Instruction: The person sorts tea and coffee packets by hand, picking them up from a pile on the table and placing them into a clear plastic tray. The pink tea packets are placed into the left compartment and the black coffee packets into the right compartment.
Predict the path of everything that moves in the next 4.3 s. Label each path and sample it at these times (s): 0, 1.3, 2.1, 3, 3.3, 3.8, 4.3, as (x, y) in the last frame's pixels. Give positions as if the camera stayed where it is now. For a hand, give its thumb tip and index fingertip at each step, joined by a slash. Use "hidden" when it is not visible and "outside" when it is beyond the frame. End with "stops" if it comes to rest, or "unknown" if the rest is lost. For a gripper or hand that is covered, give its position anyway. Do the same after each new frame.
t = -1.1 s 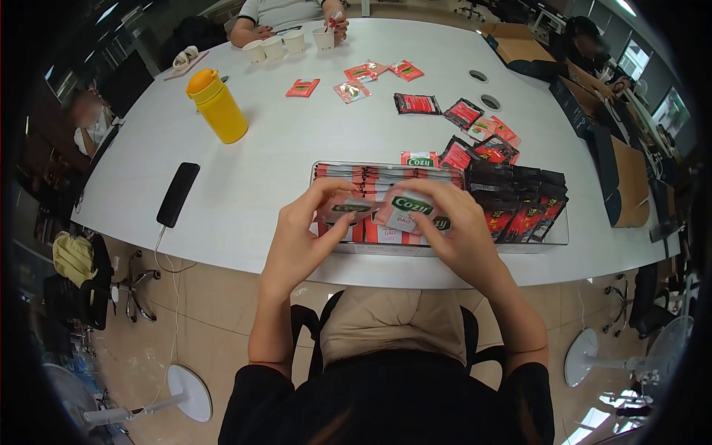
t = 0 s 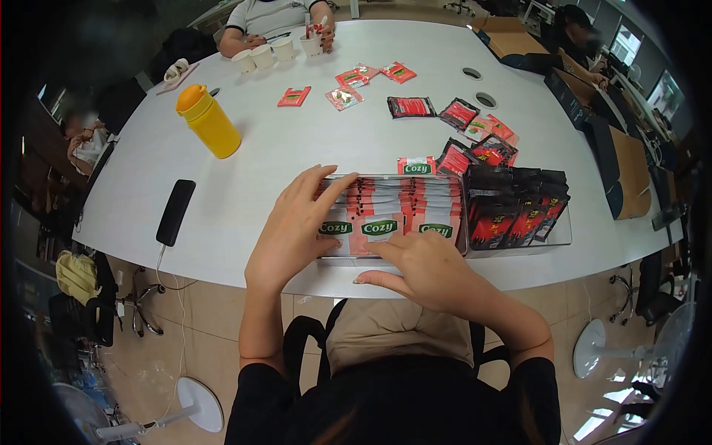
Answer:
bunch of pink tea packets: (357, 76) (357, 76) (357, 76) (404, 69) (402, 65) (357, 109) (413, 264)
left hand: (330, 239)/(355, 177) (307, 154)/(316, 140) (326, 84)/(331, 73) (406, 83)/(398, 71) (393, 76)/(393, 69) (338, 140)/(353, 139) (366, 293)/(371, 265)
right hand: (367, 282)/(372, 249) (581, 228)/(566, 212) (595, 235)/(581, 220) (588, 231)/(580, 222) (588, 231)/(580, 223) (591, 255)/(585, 240) (456, 262)/(480, 246)

